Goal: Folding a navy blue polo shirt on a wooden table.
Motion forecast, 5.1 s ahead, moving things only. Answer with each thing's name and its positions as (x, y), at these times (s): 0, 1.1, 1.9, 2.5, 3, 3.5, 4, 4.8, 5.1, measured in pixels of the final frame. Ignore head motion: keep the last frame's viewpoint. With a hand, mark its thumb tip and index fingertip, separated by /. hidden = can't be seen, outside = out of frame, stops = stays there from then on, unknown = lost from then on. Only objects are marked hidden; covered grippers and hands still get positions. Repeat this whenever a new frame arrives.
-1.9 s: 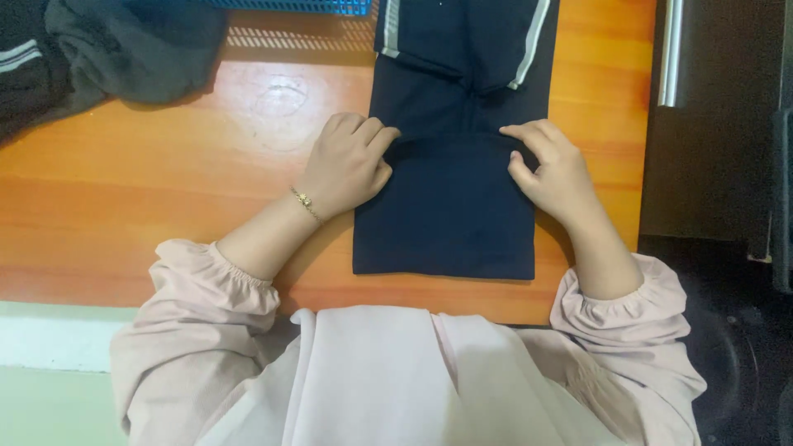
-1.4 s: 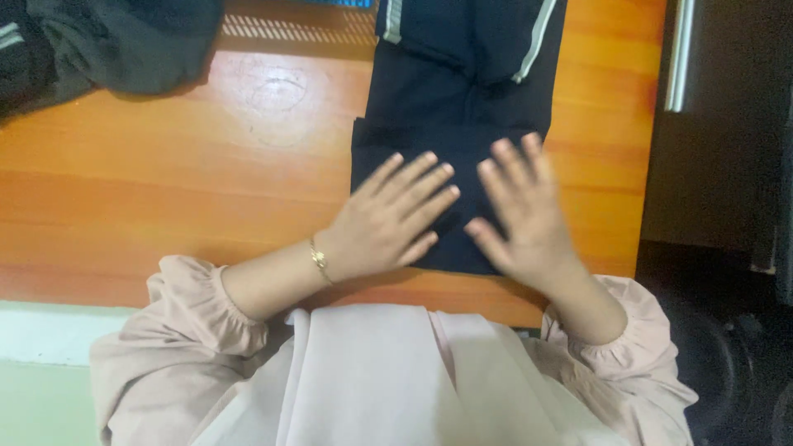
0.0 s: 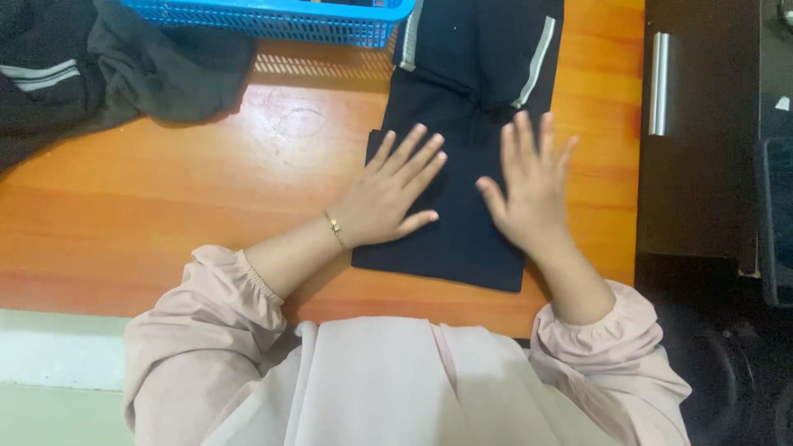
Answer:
left hand: (435, 216)/(438, 153) (434, 228)/(445, 175) stops
right hand: (479, 182)/(511, 129) (441, 229)/(444, 168) (449, 213)/(458, 161) (450, 213)/(457, 161) (450, 215)/(456, 162) (447, 216)/(450, 168) (454, 221)/(453, 168) (460, 204)/(464, 152) (472, 184)/(508, 129)

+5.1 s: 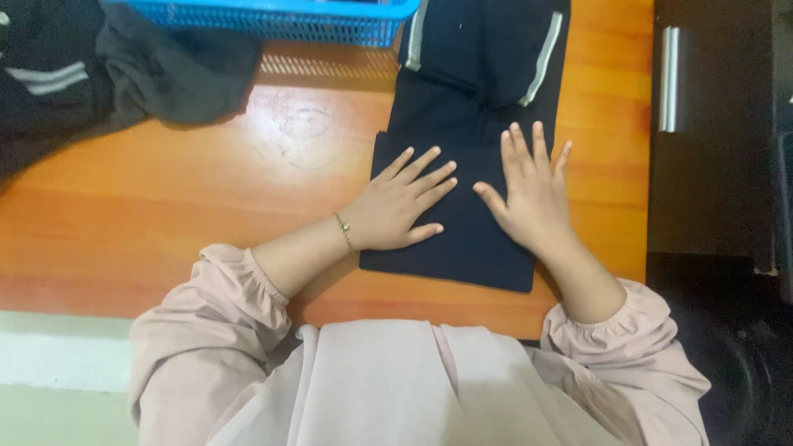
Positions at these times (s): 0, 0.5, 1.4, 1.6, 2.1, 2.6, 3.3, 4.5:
right hand: (475, 187)/(508, 132) (454, 226)/(458, 167) (458, 210)/(471, 154) (462, 199)/(484, 147) (455, 213)/(471, 151) (460, 202)/(480, 149) (459, 206)/(479, 150) (464, 198)/(496, 141)

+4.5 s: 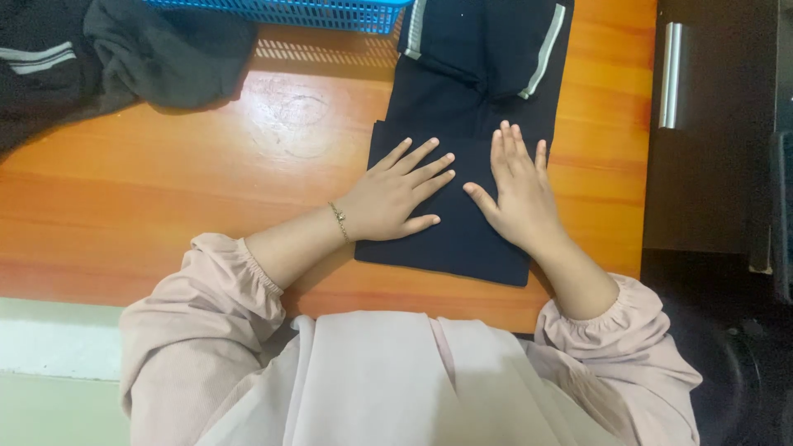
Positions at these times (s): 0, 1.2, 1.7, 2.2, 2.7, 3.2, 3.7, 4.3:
left hand: (436, 221)/(449, 172) (396, 162)/(385, 105) (393, 157)/(400, 135) (389, 155)/(404, 125) (390, 151)/(400, 123) (386, 149)/(369, 135) (388, 148)/(386, 140) (394, 150)/(394, 139)
right hand: (464, 188)/(498, 131) (463, 193)/(495, 133) (465, 189)/(496, 133) (464, 189)/(494, 132) (487, 179)/(516, 130) (529, 172)/(554, 185) (535, 169)/(548, 175) (539, 165)/(540, 160)

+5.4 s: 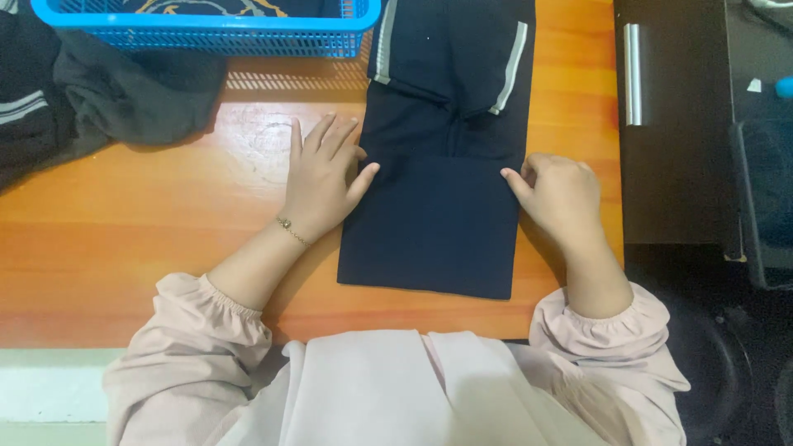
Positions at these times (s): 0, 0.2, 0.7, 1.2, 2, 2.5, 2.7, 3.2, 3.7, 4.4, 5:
left hand: (371, 166)/(359, 157) (374, 168)/(364, 162) (410, 220)/(414, 172) (423, 253)/(435, 200) (419, 226)/(419, 170) (420, 238)/(424, 183) (420, 239)/(424, 187) (421, 240)/(426, 187) (421, 241)/(432, 194) (421, 243)/(435, 199) (424, 256)/(438, 207)
right hand: (506, 174)/(532, 182) (509, 171)/(528, 176) (492, 187)/(513, 144) (446, 218)/(461, 158) (448, 214)/(469, 155) (446, 215)/(469, 155) (442, 225)/(464, 158) (439, 223)/(461, 159) (443, 217)/(477, 150) (443, 219)/(463, 159) (441, 223)/(462, 160)

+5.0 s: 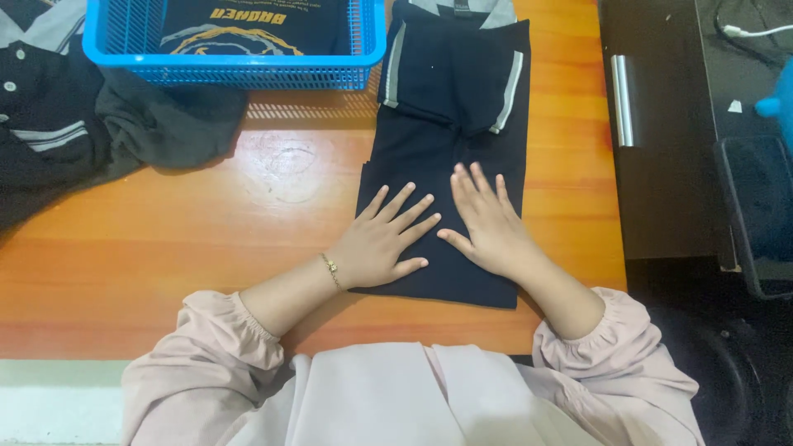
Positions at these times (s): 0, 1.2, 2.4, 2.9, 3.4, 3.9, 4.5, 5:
navy blue polo shirt with grey collar: (446, 156) (446, 156) (448, 208) (454, 168) (446, 174) (423, 232) stops
left hand: (424, 264)/(436, 216) (428, 264)/(436, 215) (345, 340)/(354, 311) (367, 92)/(381, 59) (440, 245)/(443, 190) (422, 306)/(421, 243) (415, 203)/(401, 149) (410, 218)/(386, 157)
right hand: (440, 232)/(459, 171) (437, 237)/(445, 181) (594, 335)/(592, 316) (538, 94)/(546, 73) (455, 220)/(467, 165) (448, 268)/(468, 207) (424, 185)/(444, 131) (450, 188)/(494, 127)

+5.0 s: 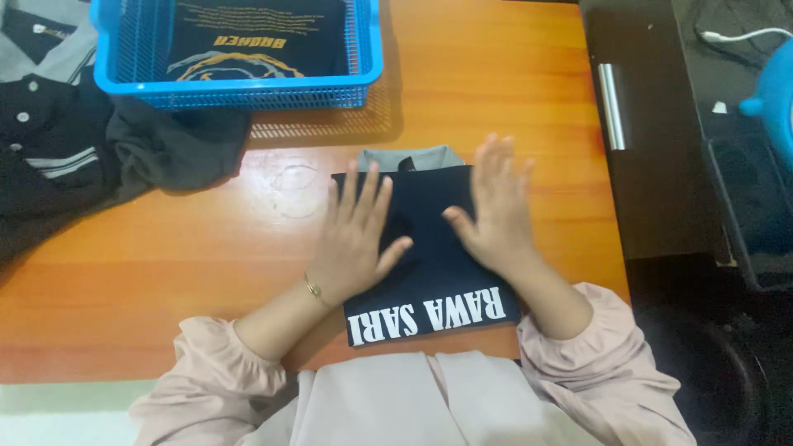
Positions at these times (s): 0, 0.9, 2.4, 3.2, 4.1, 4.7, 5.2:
navy blue polo shirt with grey collar: (419, 248) (420, 227) (421, 212) (420, 201) (420, 201) (420, 201) (415, 196)
left hand: (408, 238)/(383, 179) (410, 244)/(396, 186) (397, 236)/(375, 184) (398, 238)/(386, 190) (409, 250)/(405, 198) (385, 212)/(360, 160) (362, 198)/(331, 155)
right hand: (448, 207)/(490, 145) (421, 237)/(439, 172) (442, 210)/(464, 158) (439, 212)/(455, 162) (426, 232)/(431, 179) (465, 189)/(496, 137) (478, 180)/(498, 145)

